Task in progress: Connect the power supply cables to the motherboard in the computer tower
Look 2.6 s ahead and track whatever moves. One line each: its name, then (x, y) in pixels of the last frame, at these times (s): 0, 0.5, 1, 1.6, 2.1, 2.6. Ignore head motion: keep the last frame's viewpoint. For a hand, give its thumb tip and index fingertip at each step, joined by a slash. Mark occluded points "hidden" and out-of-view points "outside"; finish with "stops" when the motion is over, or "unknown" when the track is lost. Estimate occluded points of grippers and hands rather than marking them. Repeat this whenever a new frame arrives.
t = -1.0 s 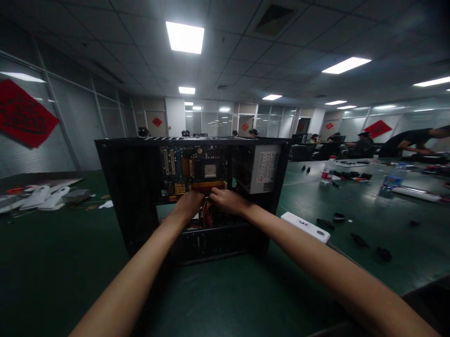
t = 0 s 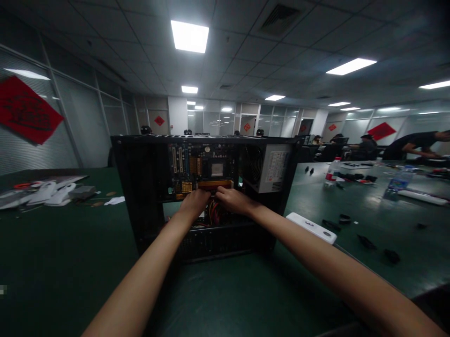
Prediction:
right hand: (219, 200)/(218, 200) (220, 200)/(217, 200) (222, 202)/(218, 199) (226, 198)/(222, 201) stops

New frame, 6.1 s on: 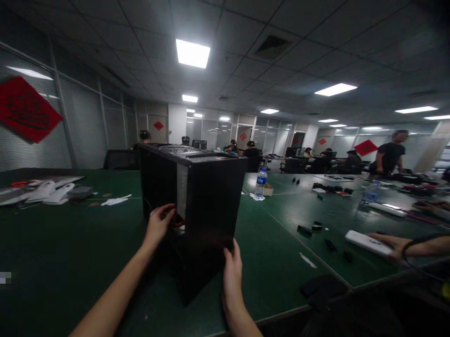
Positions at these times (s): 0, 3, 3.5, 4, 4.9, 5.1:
black open computer tower: (190, 213) (124, 226) (126, 221) (186, 215) stops
multicolored power supply cable bundle: (177, 223) hidden hidden (146, 252) (149, 254) (151, 255)
right hand: (226, 248)/(231, 238) (179, 264)/(173, 275) (180, 266)/(179, 276) (236, 238)/(225, 247) (242, 228)/(228, 234) (243, 226)/(229, 234)

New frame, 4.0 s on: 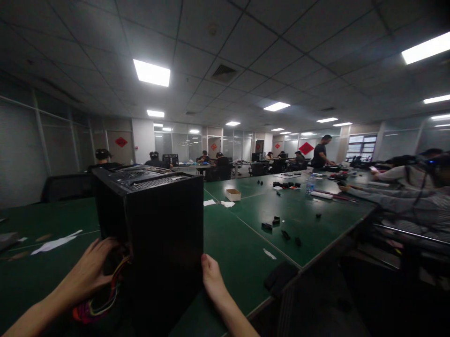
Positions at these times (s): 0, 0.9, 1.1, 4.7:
black open computer tower: (151, 242) (153, 242) (155, 241) (162, 219)
right hand: (202, 254)/(194, 267) (208, 242)/(197, 251) (209, 239)/(198, 251) (221, 177)/(216, 187)

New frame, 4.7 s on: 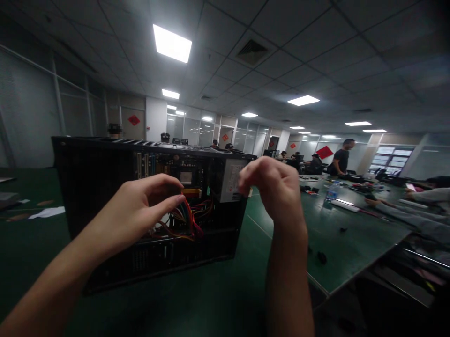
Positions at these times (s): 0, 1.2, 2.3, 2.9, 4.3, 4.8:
multicolored power supply cable bundle: hidden (188, 211) (169, 204) (178, 210) (183, 211) (179, 219)
right hand: (264, 160)/(249, 177) (180, 195)/(174, 181) (170, 204)/(156, 187) (174, 197)/(166, 173) (181, 195)/(176, 191) (187, 206)/(189, 201)

